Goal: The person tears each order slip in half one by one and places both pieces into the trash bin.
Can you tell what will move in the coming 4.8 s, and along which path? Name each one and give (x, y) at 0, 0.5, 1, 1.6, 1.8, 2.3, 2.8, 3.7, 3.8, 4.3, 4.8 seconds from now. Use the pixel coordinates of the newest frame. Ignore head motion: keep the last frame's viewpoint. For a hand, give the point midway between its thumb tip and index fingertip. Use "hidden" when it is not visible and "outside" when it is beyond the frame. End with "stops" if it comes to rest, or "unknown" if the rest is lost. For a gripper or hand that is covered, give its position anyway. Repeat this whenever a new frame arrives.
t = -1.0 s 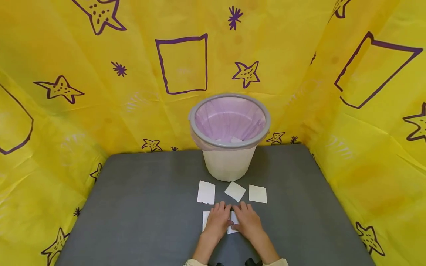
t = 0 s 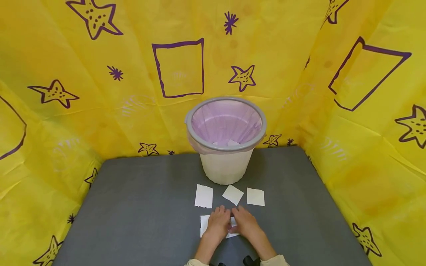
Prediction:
wide white paper slip: (232, 224) (224, 193) (223, 175) (223, 176) (223, 173) (224, 173) (248, 164) (303, 111) (300, 113) (241, 116) hidden
left hand: (225, 225) (218, 189) (217, 166) (216, 168) (206, 164) (204, 163) (179, 158) (143, 114) (150, 108) (214, 105) (217, 101)
right hand: (229, 226) (226, 190) (223, 169) (223, 167) (226, 165) (226, 164) (249, 155) (301, 110) (296, 108) (237, 110) (231, 104)

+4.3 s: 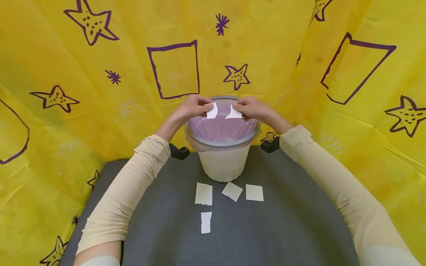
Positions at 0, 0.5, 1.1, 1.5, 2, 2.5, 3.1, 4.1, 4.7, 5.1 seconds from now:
narrow white paper slip: (206, 222) (206, 222) (206, 222) (206, 222) (206, 222) (206, 222) (206, 222) (209, 218) (221, 161) (226, 146)
left hand: (209, 104) (212, 100) (170, 96) (160, 121) (166, 154) (191, 196) (209, 201) (206, 212) (216, 155) (221, 135)
right hand: (232, 108) (225, 102) (269, 95) (280, 114) (281, 144) (259, 182) (215, 205) (207, 212) (222, 155) (226, 137)

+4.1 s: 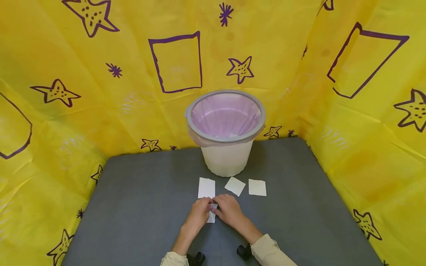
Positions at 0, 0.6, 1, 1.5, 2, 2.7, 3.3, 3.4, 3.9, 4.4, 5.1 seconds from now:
narrow white paper slip: (212, 213) (226, 157) (231, 142) (229, 142) (231, 143) (239, 181) (204, 138) (203, 133) (218, 112) hidden hidden
left hand: (209, 207) (220, 151) (225, 131) (223, 129) (224, 134) (238, 173) (201, 127) (199, 122) (213, 101) (217, 93) (150, 87)
right hand: (210, 207) (226, 151) (230, 132) (228, 132) (229, 131) (237, 119) (241, 113) (242, 113) (234, 105) (227, 96) (291, 83)

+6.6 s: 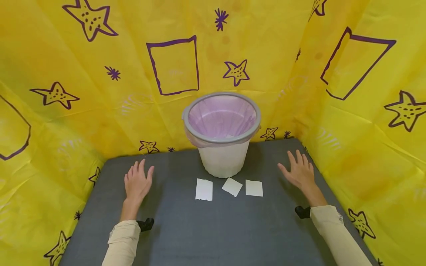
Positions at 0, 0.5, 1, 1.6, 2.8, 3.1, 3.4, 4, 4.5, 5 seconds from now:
rectangular white paper slip: (204, 190) (204, 190) (204, 190) (204, 190) (206, 191) (206, 191) (205, 191) (203, 188) (208, 172) (216, 160)
left hand: (145, 163) (190, 171) (202, 177) (204, 183) (204, 186) (204, 187) (204, 189) (201, 188) (203, 170) (209, 146)
right hand: (283, 158) (242, 172) (225, 187) (209, 189) (208, 187) (207, 189) (207, 189) (201, 186) (206, 170) (214, 146)

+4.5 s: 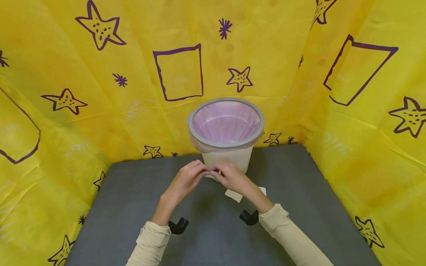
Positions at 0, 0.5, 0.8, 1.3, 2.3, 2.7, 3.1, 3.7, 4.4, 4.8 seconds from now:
rectangular white paper slip: (212, 175) (221, 162) (222, 160) (223, 156) (274, 129) (294, 139) (301, 114) (248, 110) hidden hidden
left hand: (207, 174) (213, 151) (213, 148) (211, 143) (171, 133) (148, 151) (151, 125) (205, 100) (195, 98) (154, 105)
right hand: (210, 174) (217, 150) (220, 144) (221, 139) (272, 116) (289, 132) (294, 110) (243, 101) (253, 100) (284, 100)

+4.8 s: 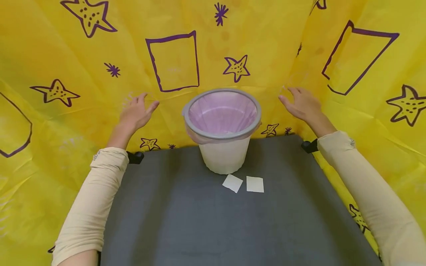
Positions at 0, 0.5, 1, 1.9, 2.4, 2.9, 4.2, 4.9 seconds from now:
small square white paper slip: (232, 183) (232, 183) (232, 183) (229, 183) (228, 184) (227, 186) (220, 152) (228, 159)
left hand: (148, 96) (146, 138) (196, 179) (224, 181) (223, 182) (221, 181) (210, 144) (205, 153)
right hand: (282, 91) (283, 117) (251, 167) (228, 186) (227, 186) (223, 181) (216, 143) (222, 154)

